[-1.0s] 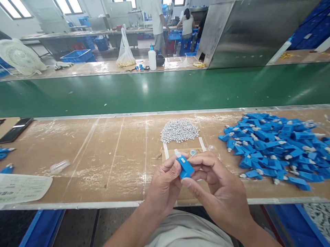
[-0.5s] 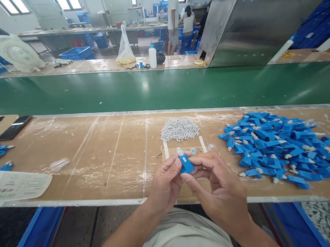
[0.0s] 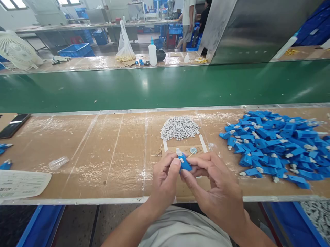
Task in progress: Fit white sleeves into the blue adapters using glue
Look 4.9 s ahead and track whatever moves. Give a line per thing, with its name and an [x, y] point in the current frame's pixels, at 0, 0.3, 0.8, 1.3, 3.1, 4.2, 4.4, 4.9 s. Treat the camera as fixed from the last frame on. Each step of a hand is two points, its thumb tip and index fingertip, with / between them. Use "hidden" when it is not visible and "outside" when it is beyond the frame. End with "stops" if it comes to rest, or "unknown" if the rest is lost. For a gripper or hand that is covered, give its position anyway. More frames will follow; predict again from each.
blue adapter with white tip: [184, 162] [186, 163] [124, 141] [117, 142] stops
blue adapter with white tip: hidden hidden hidden hidden [174, 160] [189, 167] [190, 162] [194, 167]
thin wooden glue stick: hidden hidden hidden [188, 151] [213, 177] [213, 165] [214, 162] [206, 161]
left hand: [179, 159]/[189, 166] [179, 164]/[190, 171] [137, 140]/[134, 141] [132, 144]/[124, 136] [174, 157]/[178, 157] [188, 162]/[190, 168] [189, 156]/[193, 160] [194, 161]/[199, 167]
right hand: [186, 171]/[184, 161] [188, 170]/[186, 162] [208, 173]/[205, 163] [229, 132]/[227, 127] [206, 177]/[202, 180] [218, 157]/[222, 152] [225, 157]/[224, 154] [214, 161]/[214, 158]

